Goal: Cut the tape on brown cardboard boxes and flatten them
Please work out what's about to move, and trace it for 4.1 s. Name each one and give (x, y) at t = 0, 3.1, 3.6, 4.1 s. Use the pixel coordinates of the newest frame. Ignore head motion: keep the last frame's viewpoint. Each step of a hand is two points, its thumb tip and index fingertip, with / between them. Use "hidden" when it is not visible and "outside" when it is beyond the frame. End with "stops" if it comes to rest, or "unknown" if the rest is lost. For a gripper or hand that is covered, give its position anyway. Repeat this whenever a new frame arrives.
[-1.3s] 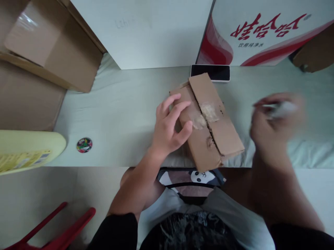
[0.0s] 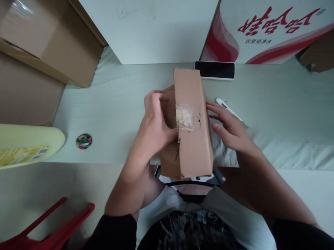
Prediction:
brown cardboard box with torn tape: (187, 125) hidden hidden (185, 60)

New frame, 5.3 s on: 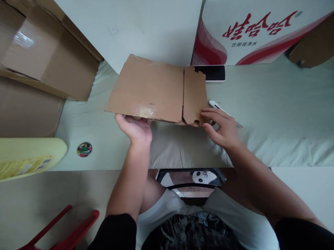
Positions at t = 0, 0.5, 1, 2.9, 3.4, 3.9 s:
brown cardboard box with torn tape: (159, 92) (156, 84) (165, 87) outside outside outside
left hand: (117, 104)/(134, 101) (130, 99)/(134, 100) (121, 98)/(126, 100) (177, 109)/(175, 113) stops
right hand: (202, 122)/(198, 117) (206, 115)/(209, 108) (214, 114)/(208, 113) outside (318, 41)/outside outside

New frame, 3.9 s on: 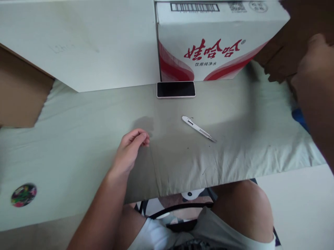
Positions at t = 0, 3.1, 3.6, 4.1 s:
brown cardboard box with clear tape: (23, 89) (23, 89) (23, 89) (21, 77)
left hand: (146, 134)/(147, 139) outside/(6, 184) outside outside

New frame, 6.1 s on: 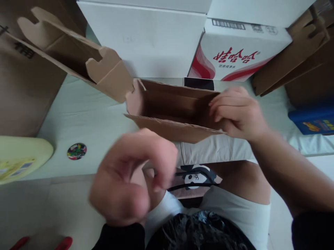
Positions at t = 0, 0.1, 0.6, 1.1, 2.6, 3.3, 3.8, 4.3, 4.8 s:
white utility knife: hidden hidden hidden hidden hidden hidden hidden (213, 116) (258, 89)
brown cardboard box with clear tape: (177, 111) (195, 115) (190, 115) (189, 115) (183, 96) (196, 89) (189, 107) (195, 106) (196, 106)
right hand: (214, 118)/(216, 125) (227, 123)/(232, 129) (223, 126)/(212, 115) unknown

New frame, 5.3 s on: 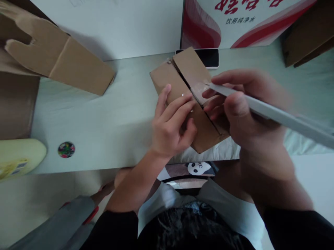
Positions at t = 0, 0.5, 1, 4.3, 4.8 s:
white utility knife: (279, 74) (266, 93) (250, 117) hidden hidden
brown cardboard box with clear tape: (190, 99) (189, 100) (189, 100) (151, 76) (175, 70)

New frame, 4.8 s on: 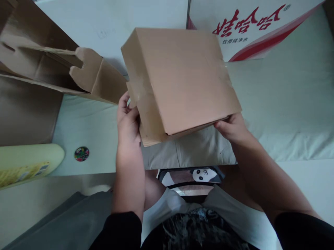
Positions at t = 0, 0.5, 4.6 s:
brown cardboard box with clear tape: (180, 83) (184, 87) (189, 122)
left hand: (141, 103)/(132, 97) (155, 108)/(150, 108) (131, 100)/(151, 110)
right hand: (211, 124)/(206, 111) (228, 94)/(222, 100) (217, 108)/(219, 104)

